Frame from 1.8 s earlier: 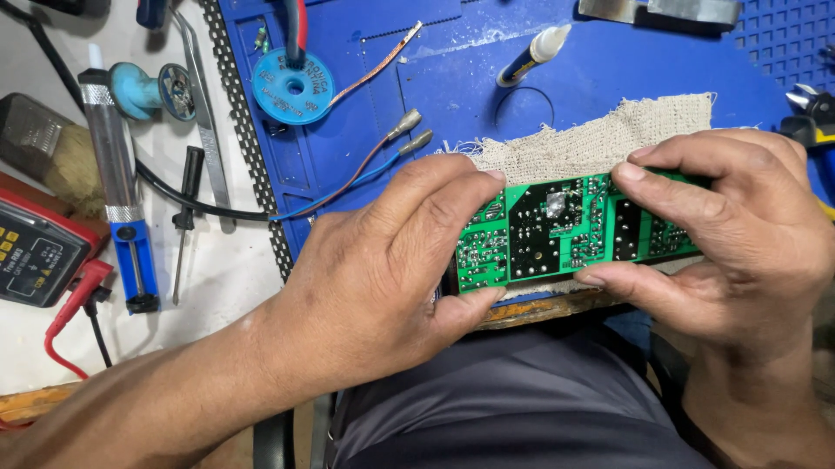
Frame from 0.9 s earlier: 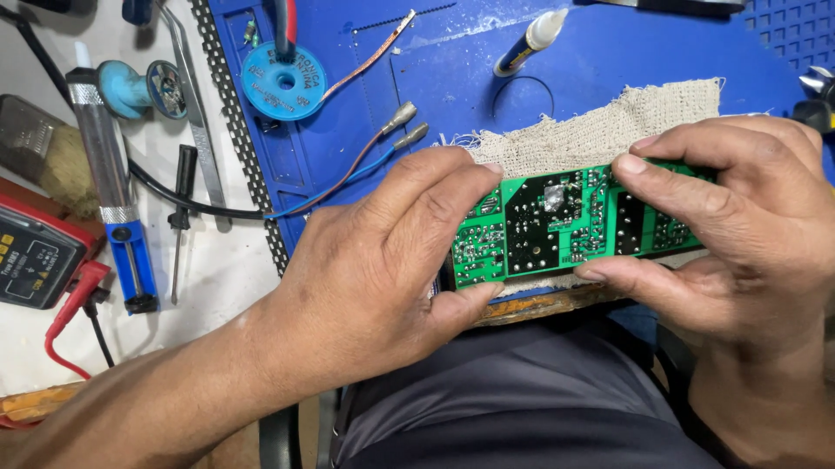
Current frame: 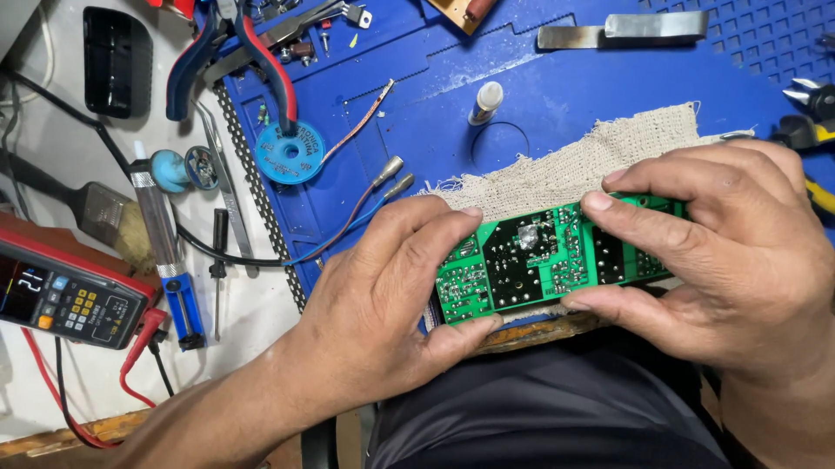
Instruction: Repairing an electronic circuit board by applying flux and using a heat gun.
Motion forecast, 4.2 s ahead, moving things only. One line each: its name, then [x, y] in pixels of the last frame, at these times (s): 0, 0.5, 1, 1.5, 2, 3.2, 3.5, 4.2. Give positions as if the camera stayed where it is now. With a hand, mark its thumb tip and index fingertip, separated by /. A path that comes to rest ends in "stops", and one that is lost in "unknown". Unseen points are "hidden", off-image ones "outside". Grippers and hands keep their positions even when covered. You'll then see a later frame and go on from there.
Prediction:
small green circuit board piece: [463, 274] [460, 278] [462, 277] [463, 279] [461, 283] [454, 288] [453, 297] [455, 296]
large green circuit board piece: [586, 250] [585, 251] [585, 250] [586, 251] [583, 251] [582, 260] [578, 276] [566, 268]
yellow and black tube with white nozzle: [485, 104] [485, 104] [485, 104] [485, 104] [485, 104] [485, 104] [485, 104] [667, 272]
left hand: [495, 320]/[468, 215] [486, 318]/[469, 214] [489, 321]/[472, 216] [493, 322]/[476, 217] [488, 319]/[473, 220] [483, 331]/[463, 235] [482, 338]/[465, 243] [481, 337]/[456, 234]
right hand: [561, 302]/[596, 204] [557, 301]/[596, 204] [570, 327]/[609, 187] [569, 306]/[598, 197] [567, 305]/[596, 196] [603, 211]/[625, 111] [474, 171]/[465, 71] [633, 308]/[682, 245]

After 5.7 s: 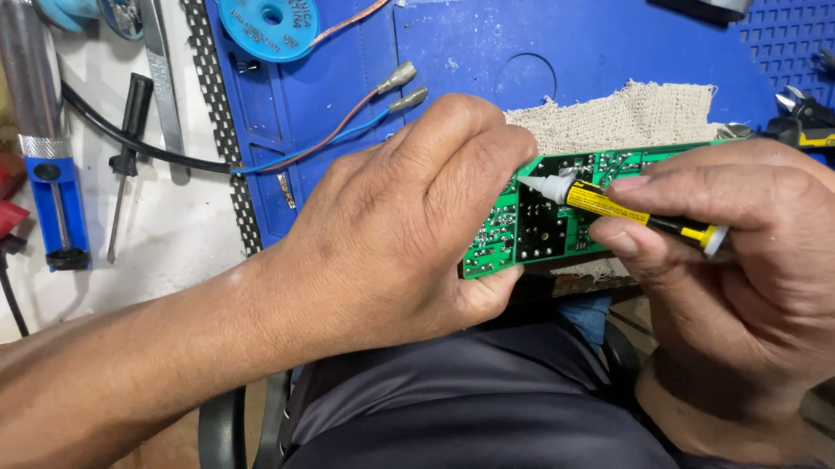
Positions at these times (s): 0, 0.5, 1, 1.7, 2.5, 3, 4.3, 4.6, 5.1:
yellow and black tube with white nozzle: [621, 212] [620, 212] [614, 217] [611, 215] [614, 216] [610, 212] [607, 226] stops
right hand: [600, 217]/[635, 192] [600, 217]/[636, 189] [589, 213]/[629, 198] [582, 208]/[623, 198] [585, 216]/[630, 198] [583, 206]/[626, 190] [587, 231]/[621, 208] [576, 230]/[622, 209] [584, 239]/[614, 212]

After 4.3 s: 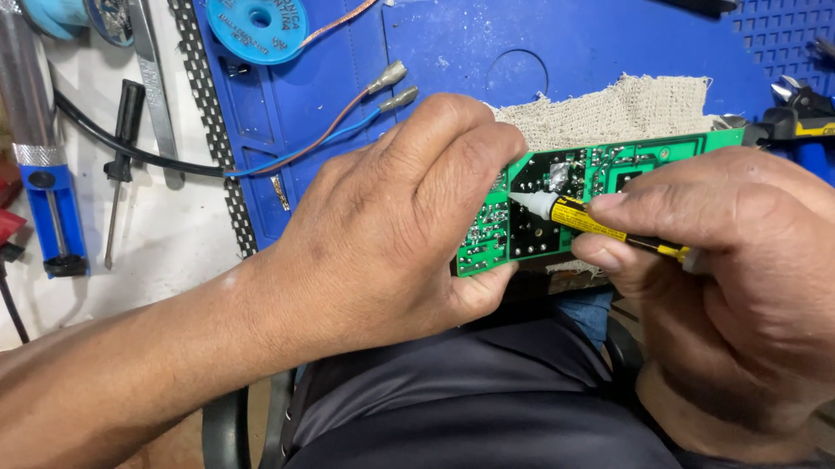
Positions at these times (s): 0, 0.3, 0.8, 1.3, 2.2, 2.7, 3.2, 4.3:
small green circuit board piece: [487, 221] [487, 221] [486, 222] [484, 222] [486, 222] [484, 222] [483, 222] [469, 212]
large green circuit board piece: [613, 191] [614, 193] [614, 193] [613, 193] [613, 196] [611, 196] [612, 194] [627, 180]
yellow and black tube with white nozzle: [601, 225] [602, 227] [601, 231] [633, 236] [594, 262] [608, 281] [587, 286] outside
left hand: [491, 264]/[515, 144] [492, 266]/[515, 144] [493, 268]/[514, 144] [492, 273]/[509, 146] [493, 269]/[513, 146] [494, 277]/[509, 143] [491, 275]/[509, 145] [486, 256]/[500, 130]
right hand: [580, 231]/[614, 207] [569, 231]/[615, 209] [577, 239]/[607, 212] [619, 241]/[644, 212] [586, 263]/[601, 243] [605, 292]/[624, 261] [581, 286]/[588, 258] outside

